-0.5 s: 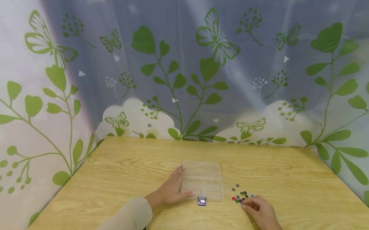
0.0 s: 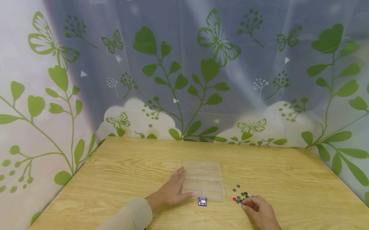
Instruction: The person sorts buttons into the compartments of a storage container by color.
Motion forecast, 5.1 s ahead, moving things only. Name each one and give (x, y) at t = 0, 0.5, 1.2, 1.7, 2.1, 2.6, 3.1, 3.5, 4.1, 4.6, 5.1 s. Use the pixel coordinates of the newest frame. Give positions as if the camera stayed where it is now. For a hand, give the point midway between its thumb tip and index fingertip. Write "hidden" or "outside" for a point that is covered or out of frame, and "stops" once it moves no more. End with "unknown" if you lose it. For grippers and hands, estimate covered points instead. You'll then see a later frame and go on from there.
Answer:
blue button: hidden hidden hidden hidden hidden hidden hidden (243, 203) (237, 195) (229, 189) (221, 185)
right hand: (240, 201) (240, 201) (239, 201) (239, 201) (239, 202) (239, 201) (241, 200) (243, 198) (237, 192) (228, 186) (221, 183)

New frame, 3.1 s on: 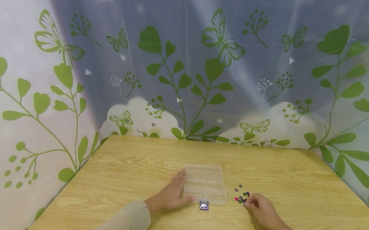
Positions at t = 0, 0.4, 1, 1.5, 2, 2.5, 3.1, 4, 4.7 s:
blue button: hidden (245, 203) (240, 195) (231, 188) (223, 185) (219, 185) (220, 189) (219, 192) (219, 192)
right hand: (243, 200) (245, 198) (240, 191) (231, 185) (224, 182) (220, 183) (220, 183) (228, 183) (239, 185)

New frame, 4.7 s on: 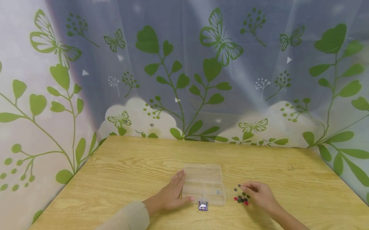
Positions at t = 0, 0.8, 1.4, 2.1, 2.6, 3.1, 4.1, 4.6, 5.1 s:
blue button: (255, 196) (255, 196) (255, 196) (254, 196) (254, 196) (253, 195) (251, 190) (248, 188) (242, 188)
right hand: (238, 184) (248, 187) (249, 190) (250, 192) (250, 192) (252, 191) (250, 188) (246, 185) (240, 185)

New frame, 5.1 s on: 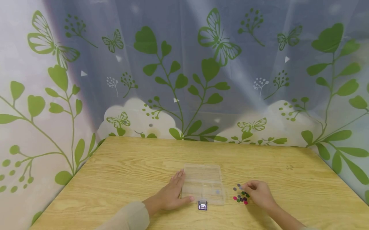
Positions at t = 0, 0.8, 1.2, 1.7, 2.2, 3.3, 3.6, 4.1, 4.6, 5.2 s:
blue button: (241, 187) (228, 184) (220, 183) (216, 185) stops
right hand: (239, 185) (227, 181) (220, 180) (217, 182) (217, 182) (229, 182) (232, 184) (237, 190) (245, 193) (243, 197)

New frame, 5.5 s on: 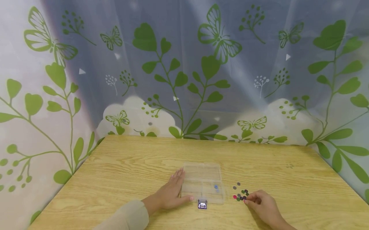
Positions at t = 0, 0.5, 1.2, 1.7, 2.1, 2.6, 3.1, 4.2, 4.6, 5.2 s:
red button: (245, 201) (245, 201) (245, 200) (245, 198) (246, 197) (241, 194) (234, 190) (218, 183) (213, 181) (207, 184)
right hand: (243, 197) (243, 197) (244, 196) (246, 194) (245, 193) (240, 190) (233, 186) (219, 179) (214, 178) (208, 180)

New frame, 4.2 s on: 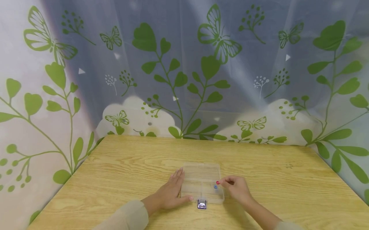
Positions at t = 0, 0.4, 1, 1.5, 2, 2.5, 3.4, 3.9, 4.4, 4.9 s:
red button: (218, 183) (213, 181) (207, 184) stops
right hand: (219, 179) (214, 178) (208, 180) (206, 182) (208, 179) (220, 177) (231, 190) (231, 193) (231, 193) (232, 190)

